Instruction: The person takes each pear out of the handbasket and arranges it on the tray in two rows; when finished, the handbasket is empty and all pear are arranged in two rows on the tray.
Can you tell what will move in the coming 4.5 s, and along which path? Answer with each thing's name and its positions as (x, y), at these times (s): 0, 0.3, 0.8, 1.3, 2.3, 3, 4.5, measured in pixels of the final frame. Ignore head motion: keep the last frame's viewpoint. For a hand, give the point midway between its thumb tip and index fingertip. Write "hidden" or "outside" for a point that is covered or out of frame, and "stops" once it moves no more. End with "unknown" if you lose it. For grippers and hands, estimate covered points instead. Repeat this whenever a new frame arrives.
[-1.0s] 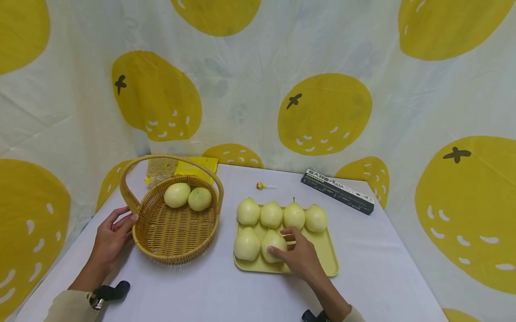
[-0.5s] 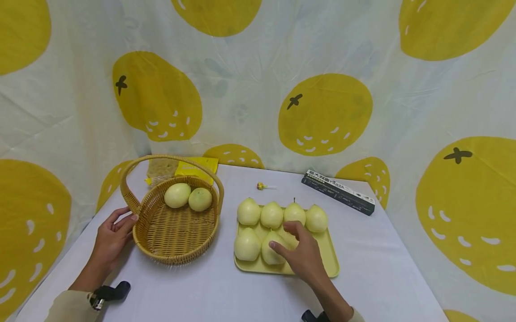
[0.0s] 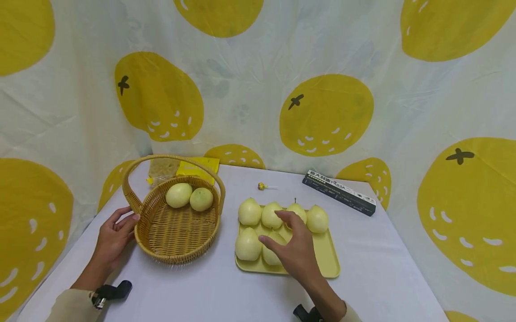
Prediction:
pale yellow-green pear: (202, 199) (202, 199) (202, 199) (202, 199) hidden (195, 198) (183, 219)
right hand: (273, 226) (256, 220) (219, 215) (196, 209) (180, 190) (189, 194) (182, 218)

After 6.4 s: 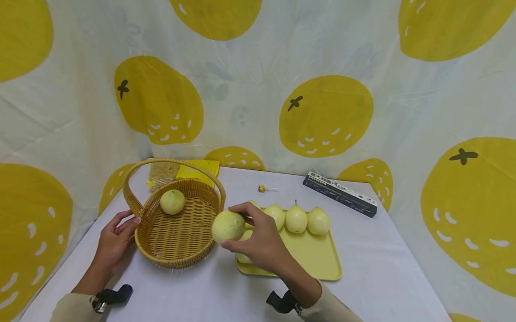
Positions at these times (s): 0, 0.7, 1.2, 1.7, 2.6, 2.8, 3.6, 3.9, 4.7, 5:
pale yellow-green pear: (228, 228) (265, 228) (285, 230) (301, 236) (301, 253) stops
right hand: (229, 229) (268, 227) (289, 229) (305, 232) (305, 249) (304, 250) (307, 239) (305, 238) (309, 238) (310, 237)

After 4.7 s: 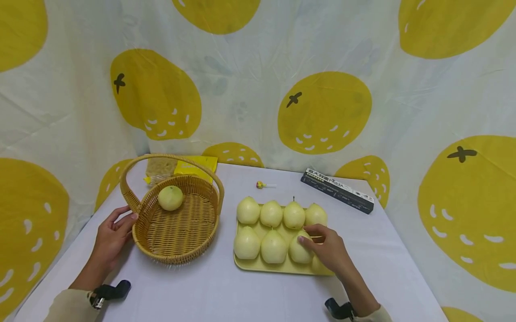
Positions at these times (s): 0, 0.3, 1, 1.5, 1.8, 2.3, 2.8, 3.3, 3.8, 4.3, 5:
right hand: (307, 235) (308, 234) (306, 237) (315, 223) (309, 215) (286, 201) (245, 196) (205, 200) (177, 197) (169, 189) (169, 189)

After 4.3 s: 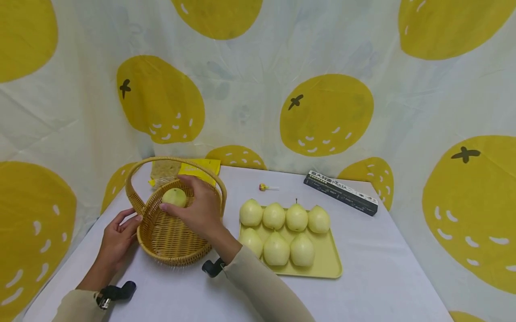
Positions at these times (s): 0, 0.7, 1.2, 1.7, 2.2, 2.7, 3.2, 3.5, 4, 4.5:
pale yellow-green pear: (175, 199) (175, 199) (174, 201) (175, 203) (176, 209) (176, 212) (172, 202) (168, 201) (171, 200) (184, 204)
right hand: (173, 191) (172, 191) (170, 199) (172, 204) (175, 207) (176, 212) (174, 203) (170, 202) (172, 199) (187, 206)

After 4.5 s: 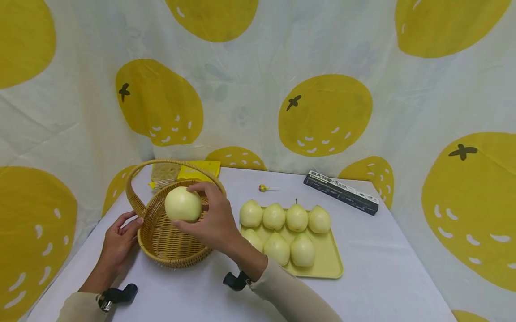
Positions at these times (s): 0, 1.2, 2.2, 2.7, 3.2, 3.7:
pale yellow-green pear: (183, 206) (249, 206) (307, 222) (328, 233) (330, 243) (329, 248)
right hand: (186, 207) (255, 207) (315, 223) (335, 231) (337, 241) (336, 247)

